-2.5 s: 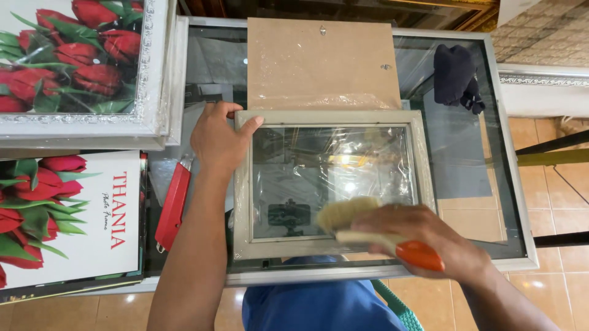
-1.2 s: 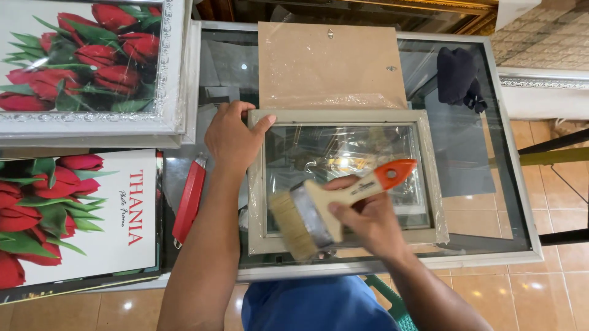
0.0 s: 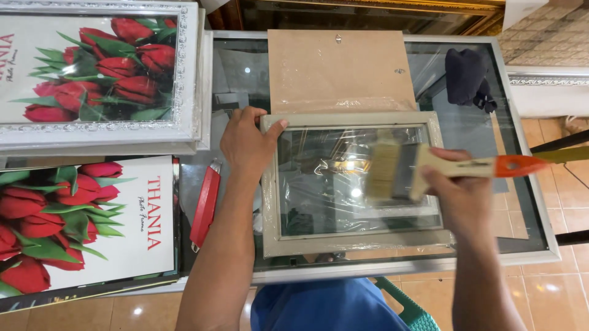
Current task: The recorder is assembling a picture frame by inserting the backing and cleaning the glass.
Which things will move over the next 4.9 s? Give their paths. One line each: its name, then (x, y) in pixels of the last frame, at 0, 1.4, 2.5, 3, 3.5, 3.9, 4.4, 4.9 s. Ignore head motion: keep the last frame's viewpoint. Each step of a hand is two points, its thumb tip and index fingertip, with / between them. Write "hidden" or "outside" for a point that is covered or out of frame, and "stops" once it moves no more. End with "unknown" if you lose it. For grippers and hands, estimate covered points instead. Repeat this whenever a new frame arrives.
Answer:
wide paintbrush with orange-tipped cream handle: (437, 168) (340, 216) (386, 142) (428, 135) (480, 209) (403, 179) (416, 90) (357, 133)
left hand: (283, 123)/(262, 116) (286, 122)/(265, 117) (285, 126)/(265, 118) (285, 125)/(261, 118) (288, 119)/(259, 101) (411, 205)/(400, 175) (418, 112)/(410, 89) (367, 141)/(369, 124)
right hand: (429, 170)/(432, 151) (348, 233)/(331, 215) (385, 150)/(370, 135) (427, 147)/(421, 125) (481, 220)/(477, 202) (430, 169)/(417, 163) (486, 101)/(437, 92) (458, 100)/(425, 100)

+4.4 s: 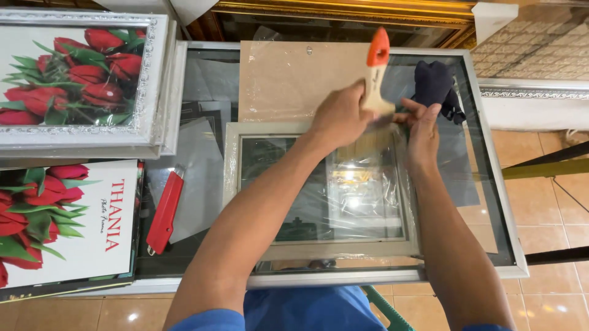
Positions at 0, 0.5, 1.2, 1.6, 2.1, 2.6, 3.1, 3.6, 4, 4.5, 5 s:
wide paintbrush with orange-tipped cream handle: (374, 97) (312, 138) (354, 155) (201, 166) (309, 198) (266, 149) (296, 132) (329, 120) (364, 188) (393, 169) (332, 121)
left hand: (376, 118)/(369, 96) (321, 146)/(325, 130) (366, 162)/(370, 144) (220, 173)/(223, 152) (315, 208)/(323, 189) (267, 162)/(264, 149) (300, 150)/(289, 143) (331, 132)/(325, 125) (367, 206)/(358, 194) (397, 186)/(388, 172) (344, 124)/(338, 116)
right hand: (442, 107)/(400, 99) (418, 107)/(391, 107) (418, 106)/(389, 109) (412, 106)/(389, 109) (410, 106)/(387, 109) (406, 107)/(386, 110) (405, 108)/(387, 110) (404, 107)/(386, 111) (412, 104)/(389, 107) (436, 98)/(398, 98) (429, 101)/(395, 101)

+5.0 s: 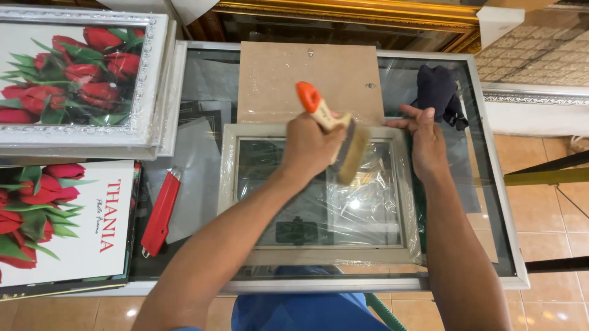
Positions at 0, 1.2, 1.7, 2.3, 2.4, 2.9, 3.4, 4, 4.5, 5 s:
wide paintbrush with orange-tipped cream handle: (333, 127) (253, 260) (318, 150) (285, 184) (347, 181) (276, 224) (362, 194) (267, 256) (293, 231) (313, 221)
left hand: (345, 131)/(339, 122) (239, 124)/(238, 121) (240, 123)/(237, 111) (241, 123)/(236, 112) (241, 123)/(235, 111) (238, 125)/(233, 113) (222, 120)/(230, 110) (242, 123)/(235, 113) stops
right hand: (432, 109)/(397, 107) (269, 274)/(238, 257) (302, 156)/(298, 134) (274, 188)/(266, 166) (333, 185)/(325, 162) (264, 226)/(255, 203) (357, 207)/(347, 177) (272, 271)/(260, 261) (286, 239)/(279, 239) (322, 231)/(295, 206)

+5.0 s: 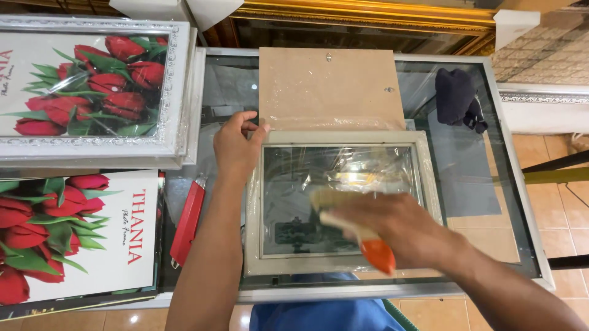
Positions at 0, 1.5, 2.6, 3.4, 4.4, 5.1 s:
wide paintbrush with orange-tipped cream handle: (348, 225) (454, 283) (461, 160) (465, 180) (326, 221) (475, 140)
right hand: (356, 235)/(329, 211) (439, 295)/(418, 274) (453, 161)/(443, 145) (455, 179)/(446, 162) (315, 229)/(300, 205) (465, 141)/(455, 124)

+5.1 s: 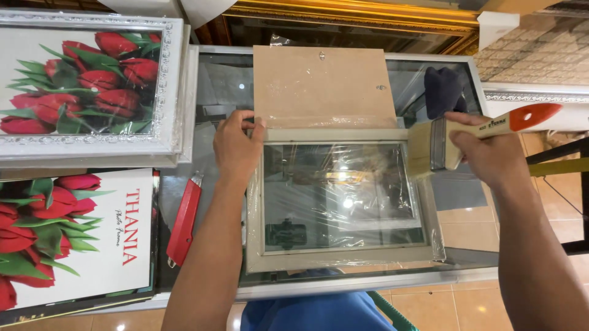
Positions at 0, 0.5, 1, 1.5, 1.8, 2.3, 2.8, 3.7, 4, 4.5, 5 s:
wide paintbrush with orange-tipped cream handle: (467, 136) (429, 232) (400, 201) (281, 177) (437, 159) (271, 143) (298, 211) (318, 83) (350, 171) (389, 147) (407, 128)
left hand: (260, 125)/(253, 118) (259, 126)/(255, 121) (262, 126)/(254, 122) (254, 119)/(253, 120) (256, 122)/(253, 121) (229, 115)/(238, 108) (303, 235)/(294, 212) (328, 99)/(318, 89) (347, 190)/(335, 177) (387, 165)/(380, 158) (411, 144)/(404, 131)
right hand: (458, 137)/(448, 121) (419, 233)/(414, 205) (391, 204)/(382, 183) (268, 182)/(262, 158) (425, 161)/(423, 148) (260, 150)/(262, 136) (331, 186)/(320, 156) (412, 120)/(396, 123) (411, 121)/(394, 124) (426, 118)/(397, 121) (449, 114)/(410, 106)

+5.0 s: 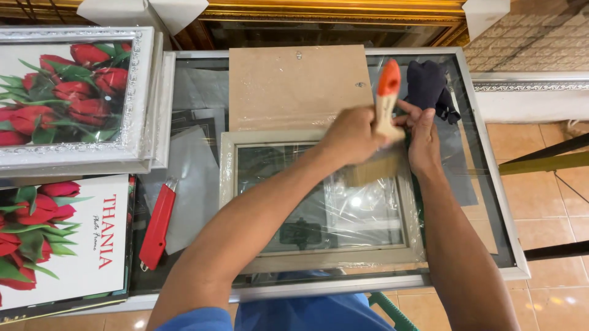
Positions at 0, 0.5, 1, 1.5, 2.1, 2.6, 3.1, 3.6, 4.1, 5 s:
wide paintbrush with orange-tipped cream handle: (384, 126) (275, 142) (326, 149) (217, 172) (343, 207) (262, 196) (268, 251) (309, 245) (349, 247) (485, 220)
left hand: (387, 142)/(382, 129) (291, 150)/(283, 140) (332, 156)/(327, 141) (222, 184)/(226, 171) (347, 219)/(349, 202) (269, 207)/(260, 186) (242, 130)/(239, 131) (246, 132)/(232, 121) stops
right hand: (430, 109)/(395, 103) (419, 111)/(394, 107) (419, 112)/(392, 109) (413, 114)/(393, 110) (413, 117)/(392, 112) (283, 214)/(262, 179) (286, 259)/(269, 250) (319, 257)/(296, 250) (352, 256)/(326, 250) (484, 226)/(483, 195)

